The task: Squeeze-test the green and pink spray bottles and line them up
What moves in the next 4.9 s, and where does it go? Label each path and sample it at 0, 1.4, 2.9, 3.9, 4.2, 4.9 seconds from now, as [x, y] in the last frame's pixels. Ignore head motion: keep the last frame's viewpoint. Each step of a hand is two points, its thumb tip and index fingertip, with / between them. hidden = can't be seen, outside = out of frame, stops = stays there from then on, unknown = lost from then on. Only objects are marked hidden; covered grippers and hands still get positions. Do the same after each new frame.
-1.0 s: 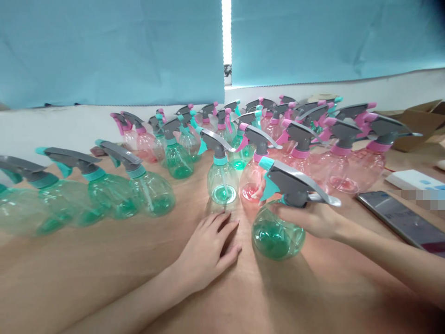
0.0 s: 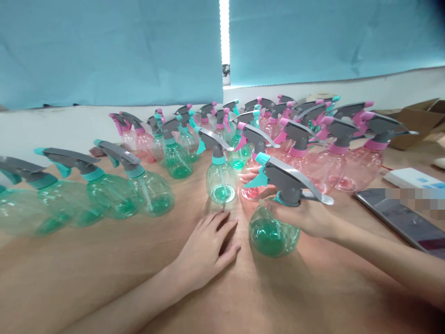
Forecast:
green spray bottle: [277, 217] [277, 218] [278, 220] [215, 210] [184, 193] [182, 183]
left hand: [236, 245]/[239, 221] [237, 245]/[240, 221] [237, 243]/[240, 222] [188, 258]/[194, 235] [170, 257]/[177, 237] [172, 258]/[179, 237]
right hand: [266, 201]/[248, 182] [265, 205]/[274, 211] [259, 197]/[261, 197] [210, 230]/[219, 195] [174, 206]/[188, 176] [174, 190]/[186, 166]

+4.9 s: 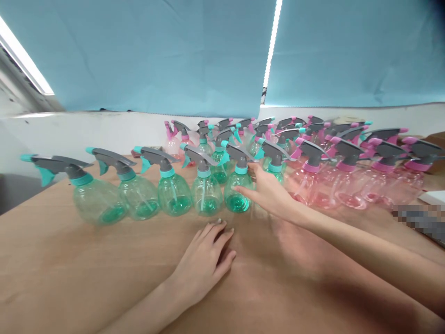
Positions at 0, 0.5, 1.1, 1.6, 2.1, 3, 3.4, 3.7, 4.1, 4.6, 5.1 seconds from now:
green spray bottle: [275, 176] [275, 176] [272, 178] [315, 220] [371, 235] [358, 213] [354, 205] [348, 204] stops
left hand: [231, 251]/[233, 233] [232, 249]/[234, 232] [236, 249]/[239, 235] [306, 261]/[283, 209] [379, 283]/[356, 221] [304, 246]/[301, 216] [303, 245]/[299, 219] stops
right hand: [236, 188]/[243, 167] [287, 187]/[288, 177] [266, 184]/[273, 176] [312, 234]/[313, 207] [377, 236]/[352, 196] unknown

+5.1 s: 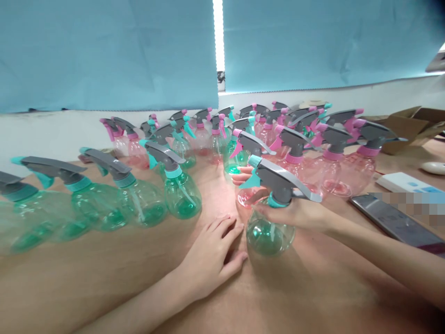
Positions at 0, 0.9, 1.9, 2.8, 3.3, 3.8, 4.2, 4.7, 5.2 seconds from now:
right hand: [255, 208]/[234, 173] [259, 203]/[238, 185] [256, 212]/[235, 182] [253, 208]/[237, 180] [255, 210]/[237, 186] [259, 209]/[244, 202] [265, 211]/[252, 205] [258, 205]/[240, 185] unknown

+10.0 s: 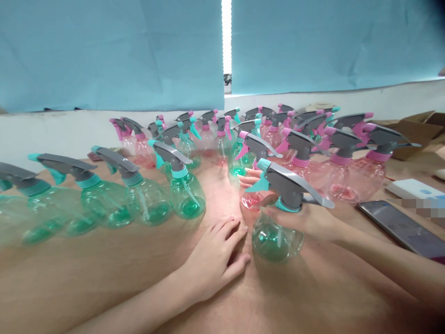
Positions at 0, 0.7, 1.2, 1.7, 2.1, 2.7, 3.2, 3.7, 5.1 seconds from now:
green spray bottle: [282, 223] [282, 223] [285, 223] [283, 221] [284, 221] [280, 222] [279, 222] [232, 204] [220, 178]
left hand: [247, 257]/[251, 232] [247, 257]/[250, 231] [247, 256]/[251, 231] [247, 255]/[251, 230] [247, 253]/[251, 229] [247, 254]/[250, 231] [239, 258]/[242, 238] [203, 271]/[210, 248] [224, 262]/[232, 243]
right hand: [260, 208]/[243, 187] [261, 209]/[244, 187] [274, 212]/[262, 205] [269, 209]/[248, 186] [265, 212]/[246, 178] [256, 200]/[258, 198] [280, 244]/[284, 202] [230, 218]/[239, 190] [272, 190]/[279, 175]

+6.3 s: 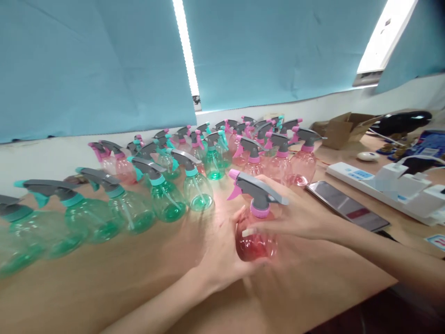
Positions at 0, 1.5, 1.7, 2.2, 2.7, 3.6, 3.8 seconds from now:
pink spray bottle: [257, 226] hidden [237, 200] stops
left hand: [271, 266]/[253, 207] [223, 246]/[225, 226] stops

